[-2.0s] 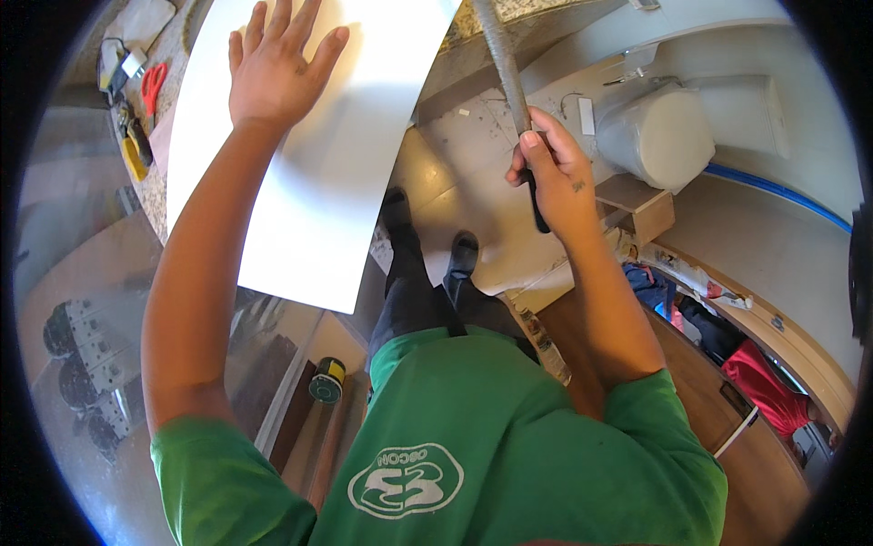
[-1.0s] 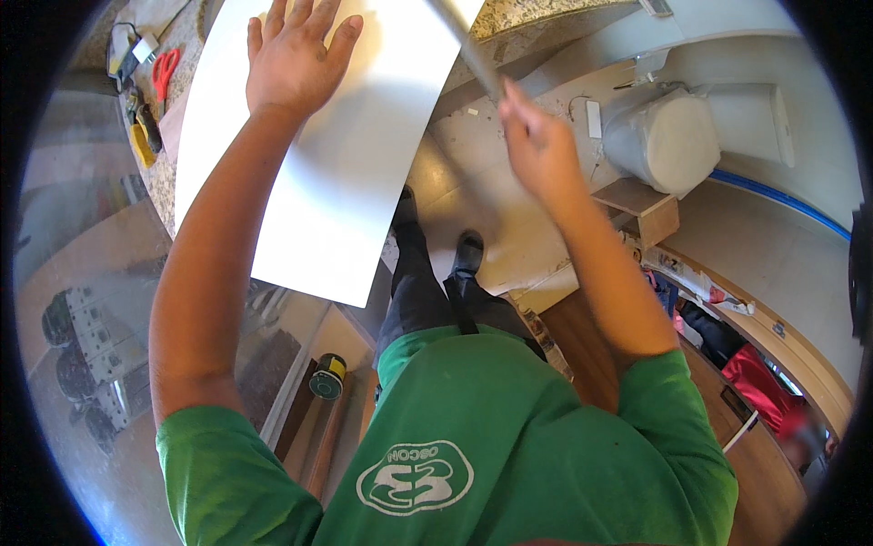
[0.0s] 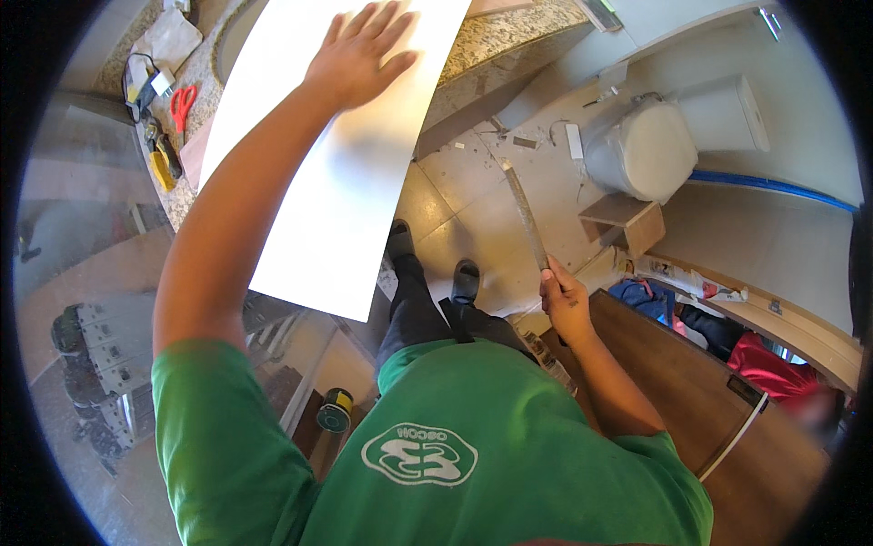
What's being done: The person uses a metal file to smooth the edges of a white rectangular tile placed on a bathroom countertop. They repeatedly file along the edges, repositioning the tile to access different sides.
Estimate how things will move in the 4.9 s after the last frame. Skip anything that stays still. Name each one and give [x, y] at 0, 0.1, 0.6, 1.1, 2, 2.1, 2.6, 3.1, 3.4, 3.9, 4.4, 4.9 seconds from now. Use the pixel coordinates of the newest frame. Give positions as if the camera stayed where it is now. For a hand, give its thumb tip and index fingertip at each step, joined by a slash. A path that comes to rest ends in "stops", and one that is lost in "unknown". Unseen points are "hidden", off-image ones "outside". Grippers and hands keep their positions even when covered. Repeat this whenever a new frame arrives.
metal file with black handle: [536, 246] [541, 252] [548, 262] [552, 252] [583, 287] [585, 285] [572, 268] [591, 276] [601, 288] [614, 274] [566, 309] [576, 318]
left hand: [411, 54]/[409, 11] [434, 24]/outside [407, 173]/[423, 120] [401, 281]/[399, 234] [413, 170]/[407, 118] [412, 179]/[405, 126] [395, 323]/[370, 290] [524, 284]/[567, 255] [515, 223]/[548, 173] [457, 232]/[440, 230] [387, 165]/[388, 92] [364, 162]/[379, 93]
right hand: [542, 273]/[539, 254] [547, 279]/[545, 258] [554, 283]/[549, 267] [562, 278]/[553, 264] [581, 300]/[581, 293] [582, 299]/[583, 292] [566, 283]/[562, 276] [579, 301]/[578, 296] [589, 313]/[589, 310] [602, 302]/[607, 303] [557, 329]/[561, 331] [566, 334]/[570, 337]

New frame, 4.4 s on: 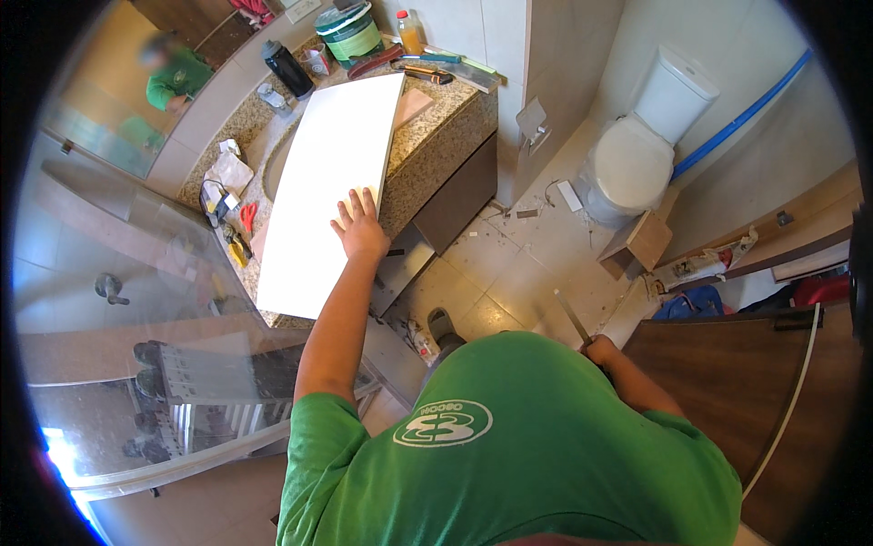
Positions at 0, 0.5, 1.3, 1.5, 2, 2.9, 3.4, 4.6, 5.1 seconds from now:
white rectangular tile panel: [327, 184] [327, 184] [327, 184] [327, 184] [327, 184] [336, 185] [349, 191] [349, 175] [347, 180]
metal file with black handle: [581, 332] [598, 340] [500, 262] [451, 229] [410, 186] [399, 188] [402, 210] [397, 195] [430, 215]
left hand: [376, 234]/[364, 189] [362, 236]/[361, 191] [336, 160]/[322, 149] [338, 144]/[324, 133] [337, 145]/[321, 135] [295, 177]/[292, 184] [303, 175]/[290, 197] [311, 146]/[299, 168] [386, 118]/[378, 100]
right hand: [578, 353]/[583, 354] [593, 359]/[598, 360] [508, 283]/[506, 280] [459, 252]/[462, 242] [394, 209]/[399, 216] [379, 207]/[384, 209] [381, 230]/[383, 233] [381, 216]/[388, 220] [426, 236]/[429, 241]

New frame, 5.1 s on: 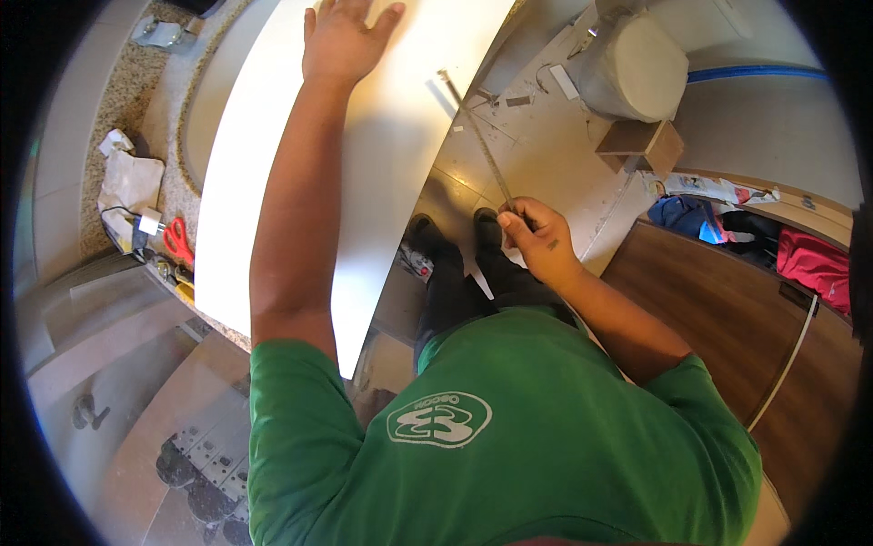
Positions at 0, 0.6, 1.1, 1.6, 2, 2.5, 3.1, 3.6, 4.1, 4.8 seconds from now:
metal file with black handle: [496, 175] [459, 192] [458, 199] [437, 217] [435, 122] [447, 120] [434, 224] [441, 199] [448, 181] [460, 112]
left hand: [392, 10]/outside [399, 14]/outside [367, 39]/outside [349, 69]/[329, 21] [348, 69]/[332, 20] [351, 68]/[317, 23] [354, 63]/[319, 20] unknown
right hand: [502, 214]/[498, 213] [475, 218]/[481, 217] [475, 220]/[480, 229] [455, 227]/[468, 236] [452, 151]/[457, 178] [456, 150]/[462, 176] [450, 235]/[468, 247] [458, 207]/[465, 229] [463, 191]/[474, 218] [472, 140]/[479, 172]

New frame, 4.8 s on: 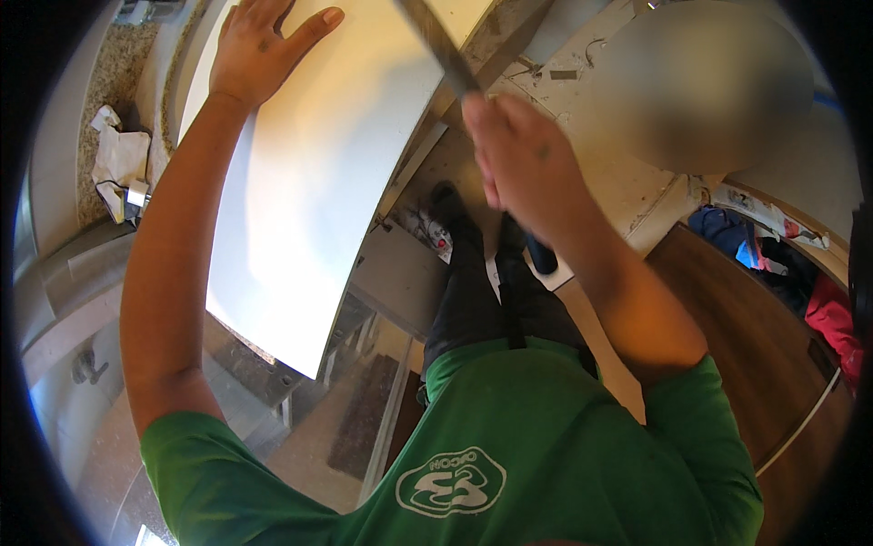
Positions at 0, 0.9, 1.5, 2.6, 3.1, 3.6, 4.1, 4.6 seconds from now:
metal file with black handle: [461, 76] [507, 28] [475, 108] outside outside [474, 7] [459, 6] outside
right hand: [473, 114]/[483, 157] [513, 53]/[518, 92] [492, 159]/[482, 96] [527, 30]/outside [501, 56]/[488, 7] [497, 84]/[481, 20] [493, 87]/[469, 24] [510, 42]/outside

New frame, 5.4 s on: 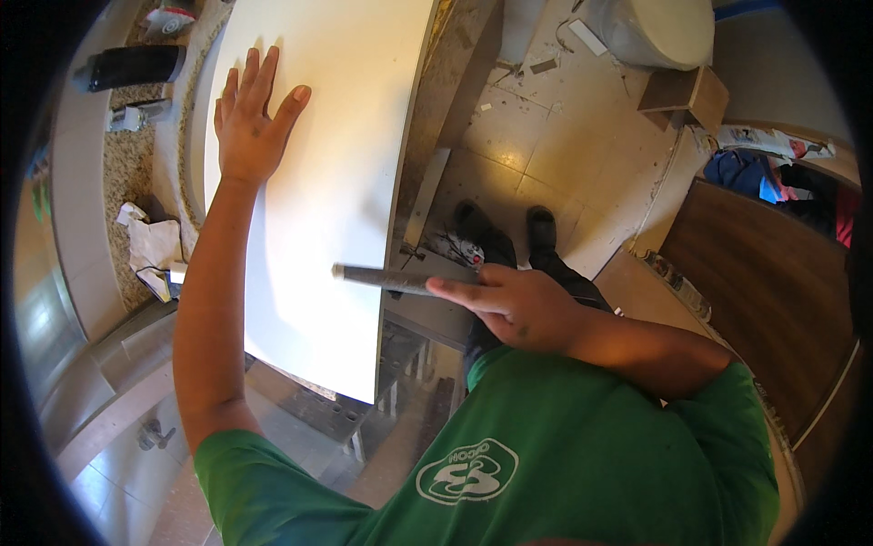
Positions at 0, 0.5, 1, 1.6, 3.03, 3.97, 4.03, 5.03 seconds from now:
metal file with black handle: [420, 284] [562, 167] [463, 127] [469, 132] [421, 13] outside outside [449, 7]
right hand: [486, 298]/[443, 274] [573, 205]/[565, 173] [491, 172]/[477, 120] [494, 176]/[479, 124] [459, 76]/[443, 24] [492, 45]/outside [493, 44]/outside [502, 65]/[468, 12]

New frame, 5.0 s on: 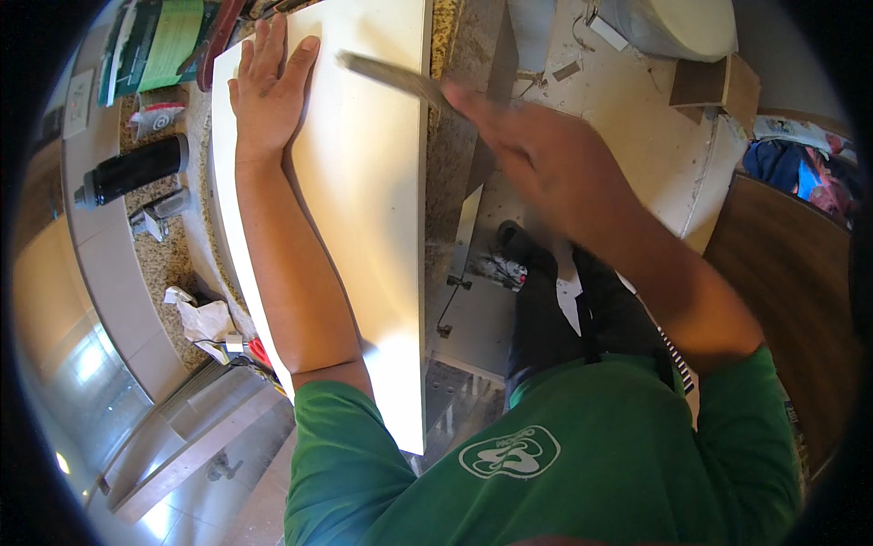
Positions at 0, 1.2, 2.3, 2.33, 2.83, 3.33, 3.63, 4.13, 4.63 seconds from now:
metal file with black handle: [436, 93] [471, 292] [507, 171] [503, 166] [448, 75] [441, 34] [495, 117] [491, 76] [502, 134]
right hand: [511, 154]/[460, 100] [542, 313]/[489, 281] [507, 193]/[510, 157] [512, 194]/[511, 151] [485, 124]/[456, 67] [500, 94]/[461, 48] [520, 149]/[490, 106] [518, 110]/[486, 64] [540, 171]/[506, 124]

